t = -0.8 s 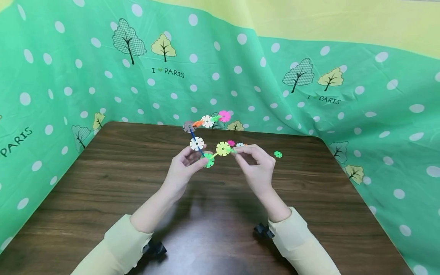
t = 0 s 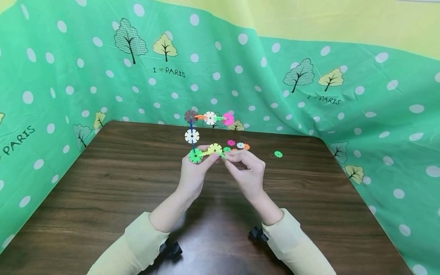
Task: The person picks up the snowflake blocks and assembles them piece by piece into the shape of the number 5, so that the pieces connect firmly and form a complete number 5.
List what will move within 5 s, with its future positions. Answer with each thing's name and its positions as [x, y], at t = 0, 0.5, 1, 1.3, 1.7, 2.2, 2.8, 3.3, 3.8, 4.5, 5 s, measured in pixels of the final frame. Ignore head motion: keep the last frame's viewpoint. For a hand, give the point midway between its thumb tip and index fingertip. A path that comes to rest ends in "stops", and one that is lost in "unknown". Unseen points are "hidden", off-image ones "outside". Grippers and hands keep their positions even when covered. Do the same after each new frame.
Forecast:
multicolored snowflake block assembly: [192, 136] [185, 134] [173, 136] [169, 138] [168, 138] [169, 136] [173, 131] [178, 126] [184, 119] [191, 119] [195, 117]
green snowflake block: [223, 155] [217, 155] [205, 156] [201, 157] [200, 157] [201, 154] [205, 151] [209, 148] [214, 145] [221, 146] [224, 146]
brown snowflake block: hidden hidden hidden hidden [273, 157] [273, 156] [263, 150] [254, 146] [233, 150] stops
left hand: [223, 151] [216, 149] [204, 151] [199, 152] [198, 152] [199, 150] [203, 147] [208, 144] [214, 138] [221, 139] [224, 138]
right hand: [232, 159] [241, 155] [261, 148] [273, 150] [278, 154] [278, 156] [270, 150] [261, 146] [241, 152] [235, 153] [237, 156]

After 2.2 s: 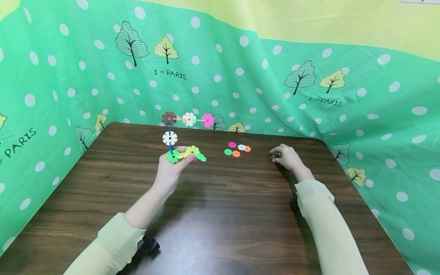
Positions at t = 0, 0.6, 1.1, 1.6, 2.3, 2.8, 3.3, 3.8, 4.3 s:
multicolored snowflake block assembly: [170, 138] [174, 133] [179, 129] [185, 121] [192, 121] [196, 120] [198, 118] stops
green snowflake block: [201, 157] [206, 154] [210, 151] [215, 148] [222, 149] [225, 149] [223, 149] stops
brown snowflake block: [274, 158] [264, 152] [255, 149] [233, 153] [228, 154] [231, 154] [229, 155] stops
left hand: [200, 152] [204, 149] [209, 146] [215, 140] [222, 141] [224, 141] [226, 145] stops
right hand: [279, 157] [271, 152] [262, 149] [242, 155] [236, 156] [238, 159] [237, 160] [234, 162] [233, 162]

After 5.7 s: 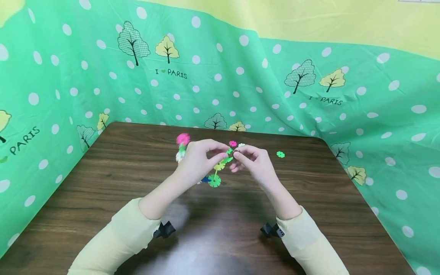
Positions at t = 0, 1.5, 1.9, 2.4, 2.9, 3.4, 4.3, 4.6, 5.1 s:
multicolored snowflake block assembly: [198, 178] [211, 186] [213, 187] [212, 187] [212, 186] [212, 181] [213, 187] [215, 191] [212, 195]
green snowflake block: [226, 160] [217, 159] [208, 158] [207, 158] [207, 158] [206, 156] [211, 156] [213, 157] [212, 159]
brown snowflake block: [232, 154] [220, 151] [209, 149] [209, 149] [209, 149] [207, 147] [213, 147] stops
orange snowflake block: [236, 151] [236, 151] [236, 151] [236, 151] [235, 151] [237, 147] [233, 137] [230, 143] [226, 147]
left hand: [235, 152] [221, 155] [212, 153] [210, 152] [210, 152] [210, 150] [214, 149] [217, 151] [217, 152]
right hand: [239, 155] [237, 152] [247, 147] [244, 150] [244, 152] [247, 147] [246, 139] [241, 145] [237, 146]

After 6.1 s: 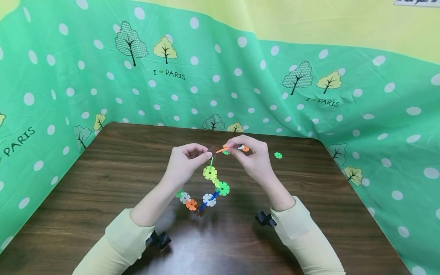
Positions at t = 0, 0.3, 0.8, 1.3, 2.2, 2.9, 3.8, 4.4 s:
multicolored snowflake block assembly: [210, 199] [210, 199] [208, 200] [213, 202] [218, 197] [211, 189] stops
green snowflake block: [212, 162] [211, 161] [209, 162] [210, 164] [211, 166] [201, 162] stops
brown snowflake block: [213, 152] [214, 151] [211, 152] [211, 154] [212, 156] [202, 153] stops
orange snowflake block: [222, 150] [225, 147] [223, 148] [220, 150] [217, 152] [206, 145] stops
left hand: [216, 154] [216, 154] [214, 153] [215, 155] [220, 154] [209, 150] stops
right hand: [233, 149] [239, 144] [233, 147] [229, 149] [227, 150] [260, 136] [284, 153] [287, 155]

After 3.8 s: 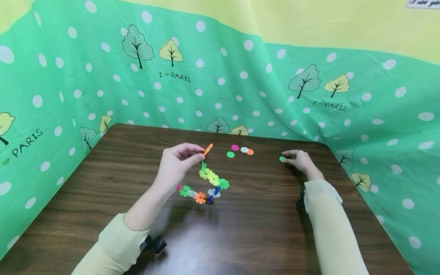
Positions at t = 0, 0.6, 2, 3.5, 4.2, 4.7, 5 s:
multicolored snowflake block assembly: [214, 193] [217, 193] [223, 189] [225, 196] [222, 193] [227, 201] [230, 198]
green snowflake block: [204, 166] [206, 166] [212, 166] [217, 169] [216, 168] [218, 171] [221, 169]
brown snowflake block: [206, 157] [208, 157] [213, 157] [218, 162] [216, 161] [219, 163] [222, 161]
orange snowflake block: [208, 149] [210, 149] [216, 150] [221, 156] [220, 156] [222, 156] [223, 154]
green snowflake block: [283, 159] [284, 159] [262, 136] [228, 148] [227, 148] [227, 147] [229, 144]
left hand: [211, 154] [213, 154] [219, 154] [226, 157] [224, 156] [228, 157] [230, 155]
right hand: [290, 157] [293, 159] [271, 134] [234, 145] [232, 146] [232, 144] [234, 141]

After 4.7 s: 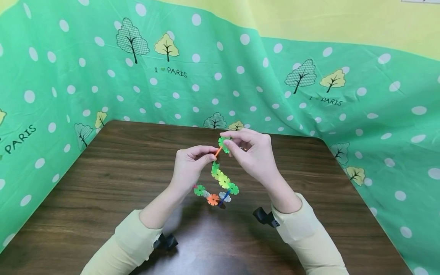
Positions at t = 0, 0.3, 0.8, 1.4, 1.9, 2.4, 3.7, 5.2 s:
multicolored snowflake block assembly: [225, 196] [227, 193] [221, 189] [223, 207] stops
green snowflake block: [215, 167] [218, 164] [216, 164] [192, 221] [192, 221] [192, 221] [192, 221] [200, 229]
brown snowflake block: [217, 159] [219, 157] hidden hidden hidden hidden [226, 159] [235, 163]
orange snowflake block: [219, 151] [220, 149] [220, 151] [220, 149] [216, 150] [214, 156] [237, 157] [246, 162]
green snowflake block: [224, 143] [226, 139] [225, 142] [225, 140] [225, 145] [225, 152] [249, 153] [255, 158]
left hand: [225, 153] [227, 150] [228, 152] [226, 149] [222, 151] [222, 157] [219, 177] [211, 225]
right hand: [229, 139] [231, 137] [230, 141] [231, 139] [233, 145] [233, 154] [252, 152] [260, 158]

